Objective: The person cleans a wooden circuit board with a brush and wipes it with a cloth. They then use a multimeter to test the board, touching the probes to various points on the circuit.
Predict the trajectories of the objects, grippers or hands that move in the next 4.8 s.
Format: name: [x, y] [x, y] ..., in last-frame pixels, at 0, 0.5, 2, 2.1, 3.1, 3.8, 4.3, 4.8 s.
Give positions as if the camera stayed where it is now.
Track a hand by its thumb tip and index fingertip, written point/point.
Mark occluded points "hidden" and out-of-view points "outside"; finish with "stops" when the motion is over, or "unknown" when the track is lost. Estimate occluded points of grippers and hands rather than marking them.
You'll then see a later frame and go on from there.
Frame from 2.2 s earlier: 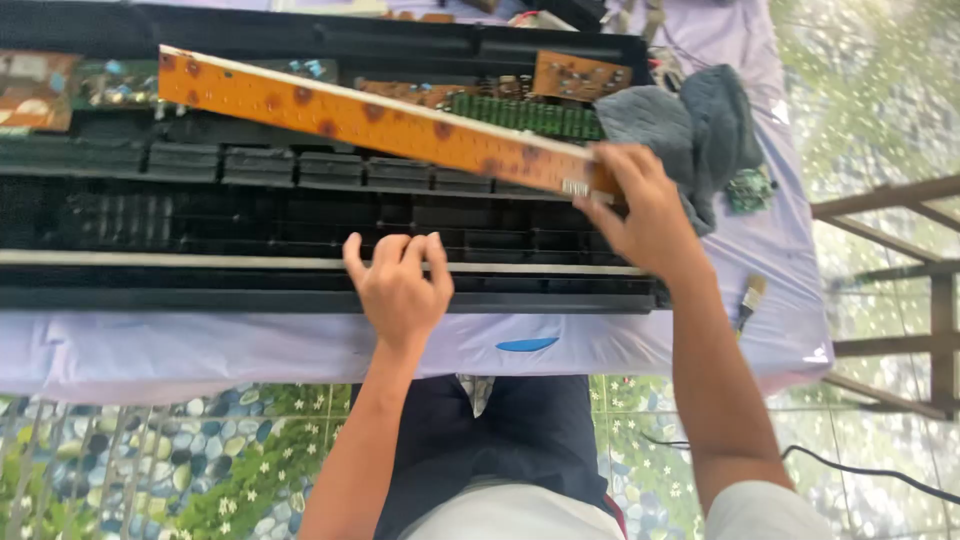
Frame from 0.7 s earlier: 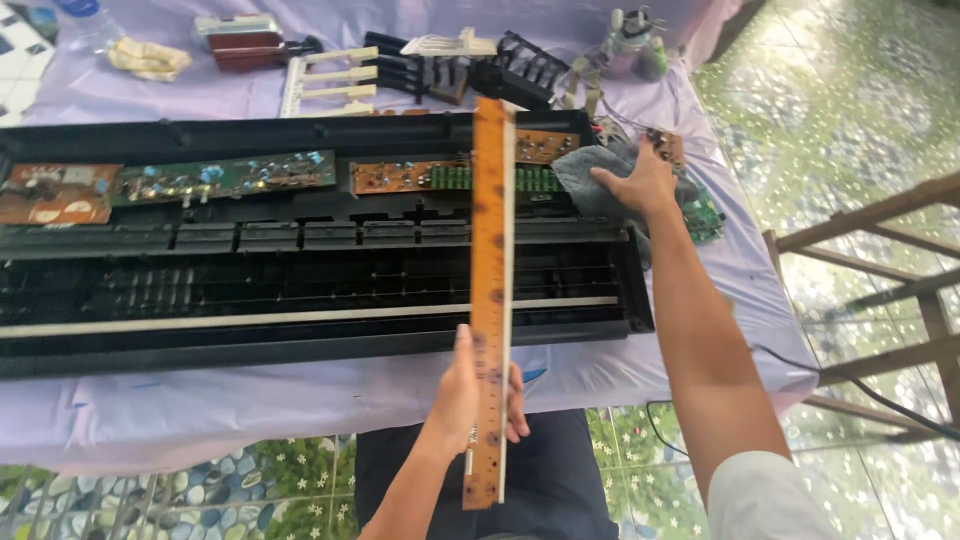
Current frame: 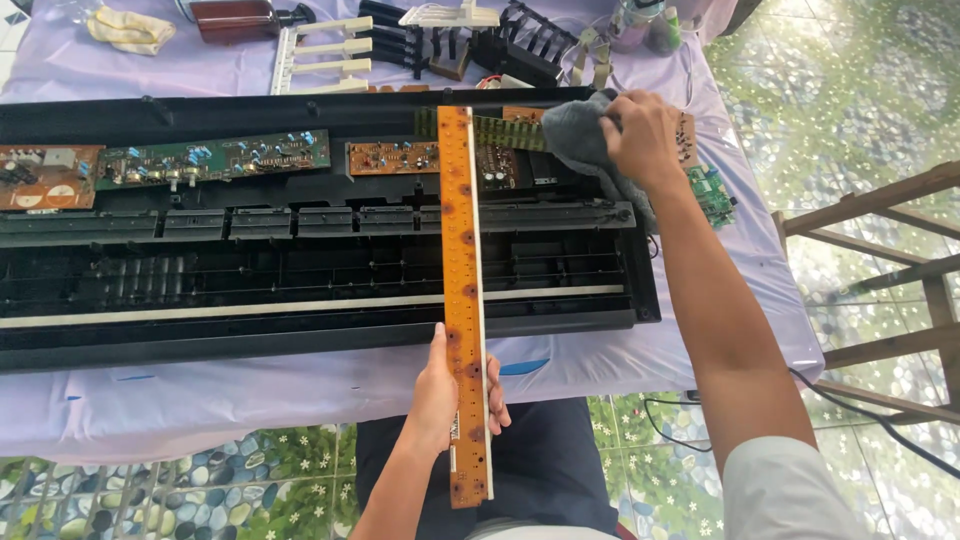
long orange circuit board with green back: [463, 306] [459, 298] [548, 331] [551, 334] [583, 429] [575, 444] [548, 473] [544, 463]
gray cloth: [590, 138] [621, 176] stops
paintbrush with dark handle: hidden hidden [608, 387] [602, 408] [653, 418] [619, 497] [647, 430] [674, 394]
left hand: [443, 323]/[496, 383] [438, 331]/[491, 389] [510, 362]/[557, 433] [516, 372]/[560, 443] [550, 433]/[578, 507] [544, 446]/[559, 520] [530, 468]/[530, 539] [519, 462]/[518, 528]
right hand: [600, 121]/[606, 118] [661, 173]/[673, 147] [619, 415]/[618, 398] [612, 430]/[618, 416] [646, 420]/[651, 432] [604, 513]/[604, 516] [631, 441]/[632, 438] [675, 403]/[661, 404]

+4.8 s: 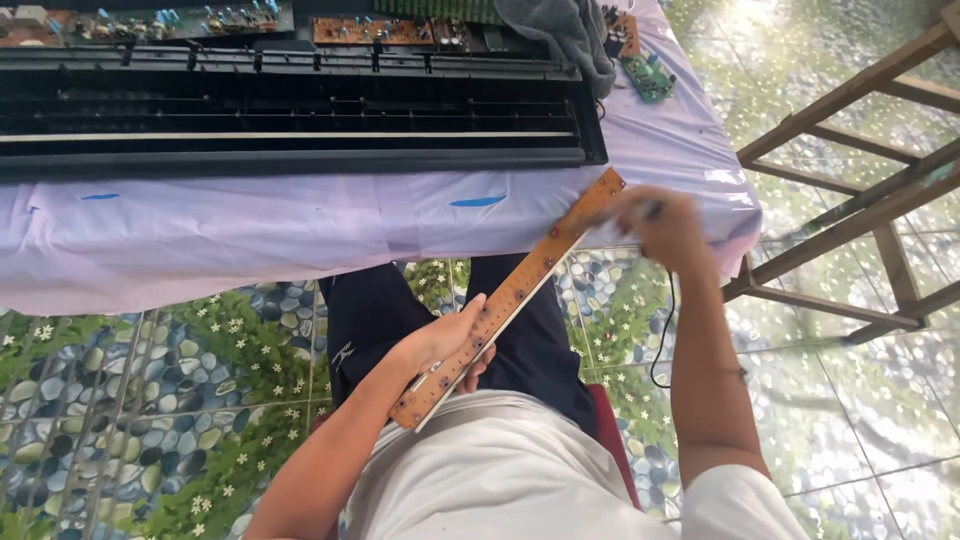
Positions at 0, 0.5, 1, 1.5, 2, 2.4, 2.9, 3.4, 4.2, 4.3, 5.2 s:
long orange circuit board with green back: [510, 297] [500, 306] [498, 306] [501, 308] [541, 286] [539, 305] [524, 301] [521, 300] [516, 300] [516, 299] [510, 308]
paintbrush with dark handle: [627, 214] [630, 205] [660, 194] [661, 228] [561, 348] [563, 333] [617, 234] [618, 241] [605, 249] [576, 277] [638, 209]
left hand: [485, 299]/[487, 361] [470, 308]/[472, 372] [472, 303]/[475, 369] [473, 307]/[478, 374] [525, 327]/[483, 328] [503, 328]/[495, 361] [492, 324]/[491, 348] [489, 321]/[489, 333] [481, 322]/[481, 345] [481, 321]/[484, 346] [479, 329]/[479, 351]
right hand: [627, 215]/[614, 214] [632, 184]/[631, 194] [654, 186]/[652, 188] [655, 220]/[652, 222] [554, 278]/[554, 310] [564, 281]/[570, 314] [618, 233]/[616, 231] [616, 251]/[616, 241] [616, 244]/[604, 245] [586, 278]/[576, 271] [635, 212]/[624, 210]

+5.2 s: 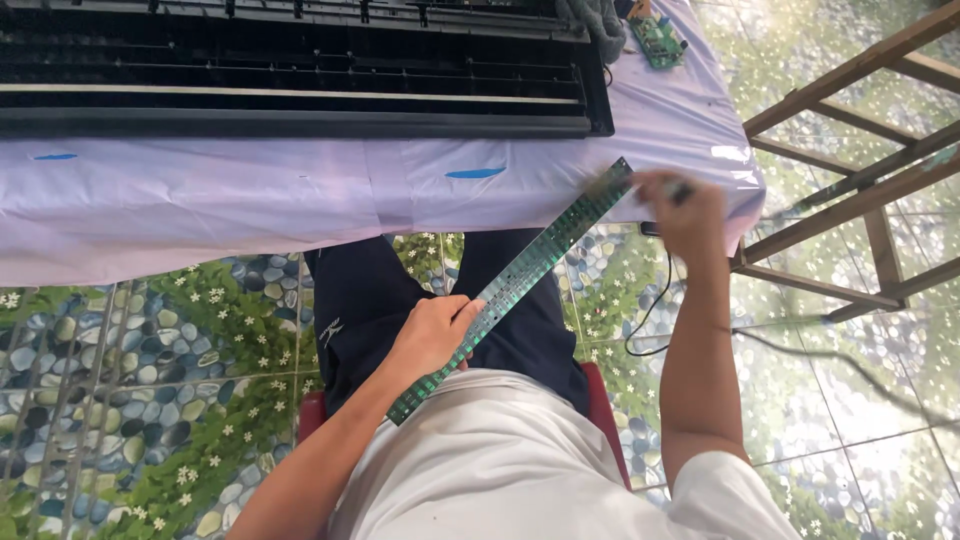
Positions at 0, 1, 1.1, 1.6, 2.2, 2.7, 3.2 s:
long orange circuit board with green back: [510, 287] [519, 280] [524, 275] [541, 225] [558, 248] [555, 258] [522, 272]
paintbrush with dark handle: [648, 186] [628, 225] [568, 294] [541, 304] [497, 379] [639, 238] [671, 91]
left hand: [477, 308]/[476, 330] [488, 300]/[486, 331] [489, 296]/[488, 328] [517, 279]/[523, 305] [517, 284]/[532, 301] [515, 285]/[537, 324] [473, 303]/[459, 353]
right hand: [645, 189]/[633, 187] [603, 231]/[609, 235] [536, 322]/[530, 309] [560, 289]/[562, 294] [528, 394]/[523, 391] [690, 218]/[673, 226] [649, 100]/[646, 92]

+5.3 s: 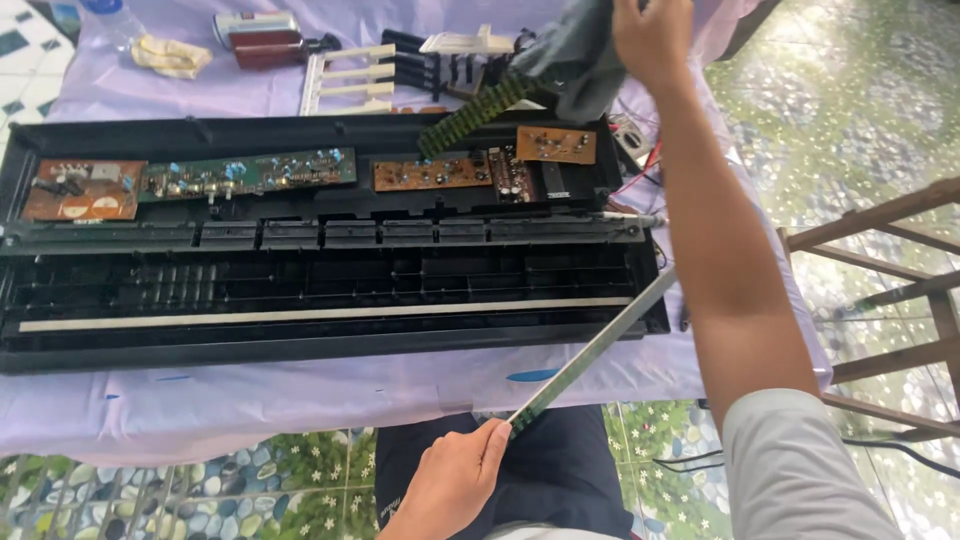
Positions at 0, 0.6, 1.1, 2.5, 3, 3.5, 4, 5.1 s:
long orange circuit board with green back: [562, 376] [552, 359] [583, 405] [564, 385] stops
gray cloth: hidden [651, 97] [645, 138] [698, 112] [640, 105] [548, 94] [457, 140] [481, 149]
long green striped circuit board: hidden [573, 121] [559, 154] [586, 143] [508, 143] [395, 137] [264, 127] [335, 167]
left hand: [502, 428]/[495, 457] [507, 406]/[496, 392] [512, 388]/[528, 364] [545, 136]/[546, 118] [491, 122]/[495, 106] [392, 117]/[397, 116] [300, 117]/[309, 117] [334, 141]/[344, 148]

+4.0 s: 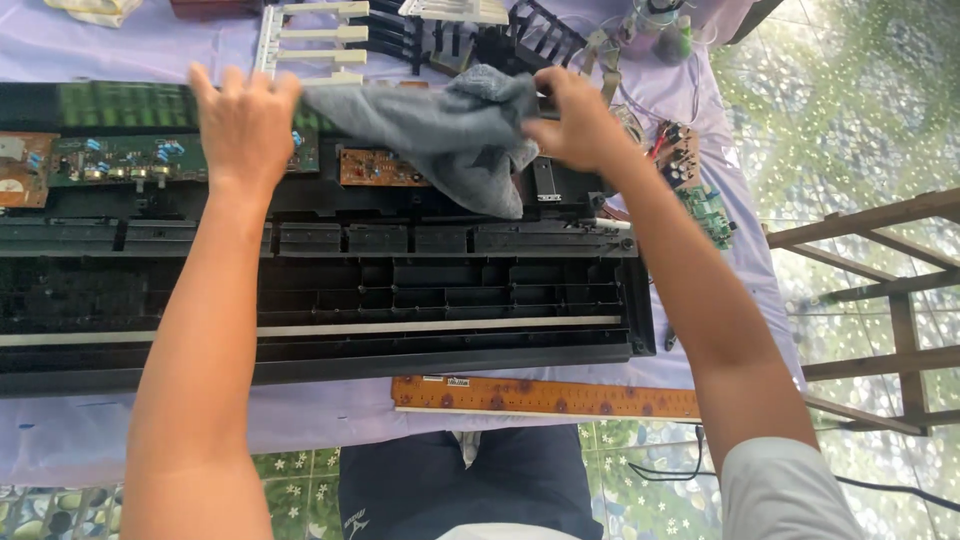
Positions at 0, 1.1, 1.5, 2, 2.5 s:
gray cloth: [450, 132] [479, 141] [518, 87] [524, 127] [524, 127]
long green striped circuit board: [233, 106] [308, 163] [229, 149] [273, 156] [298, 168]
red and black test probe leads: [658, 144] [658, 144] [652, 156] [646, 168] [648, 153]
left hand: [274, 97]/[285, 97] [309, 133]/[321, 140] [241, 116]/[256, 124] [281, 127]/[290, 133] [294, 170]/[287, 137]
right hand: [524, 126]/[529, 93] [512, 81]/[508, 84] outside [655, 160]/[648, 146] [614, 169]/[654, 132]

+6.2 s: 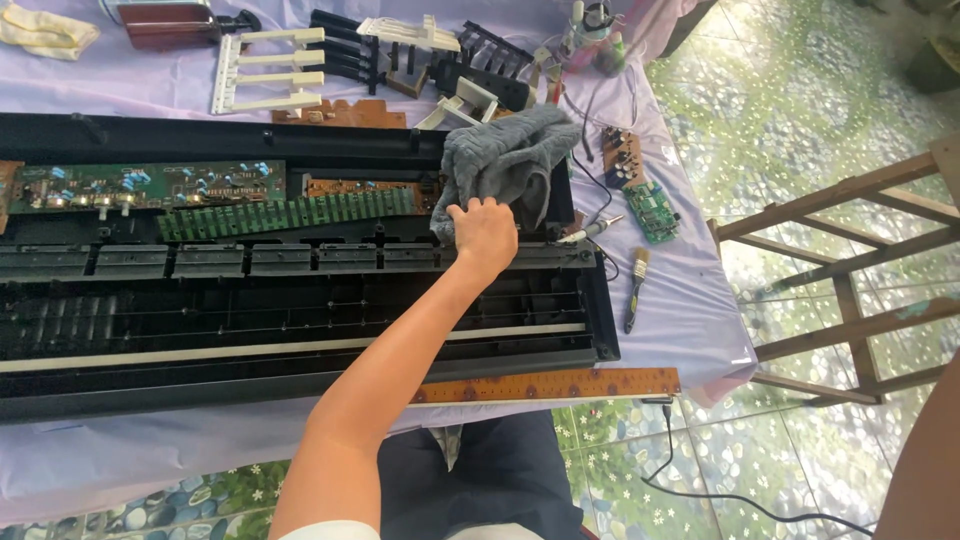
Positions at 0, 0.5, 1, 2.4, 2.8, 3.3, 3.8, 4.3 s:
black multimeter: hidden hidden outside [668, 295] [667, 295] [685, 297] stops
red and black test probe leads: hidden hidden [520, 160] [529, 241] [521, 240] [576, 262] [708, 400] [665, 388]
left hand: [505, 226]/[496, 224] [668, 191]/[614, 70] [548, 124]/[564, 186] [525, 222]/[520, 280] [530, 232]/[527, 282] [636, 259]/[639, 316] [643, 404]/[636, 387] [548, 404]/[547, 405]

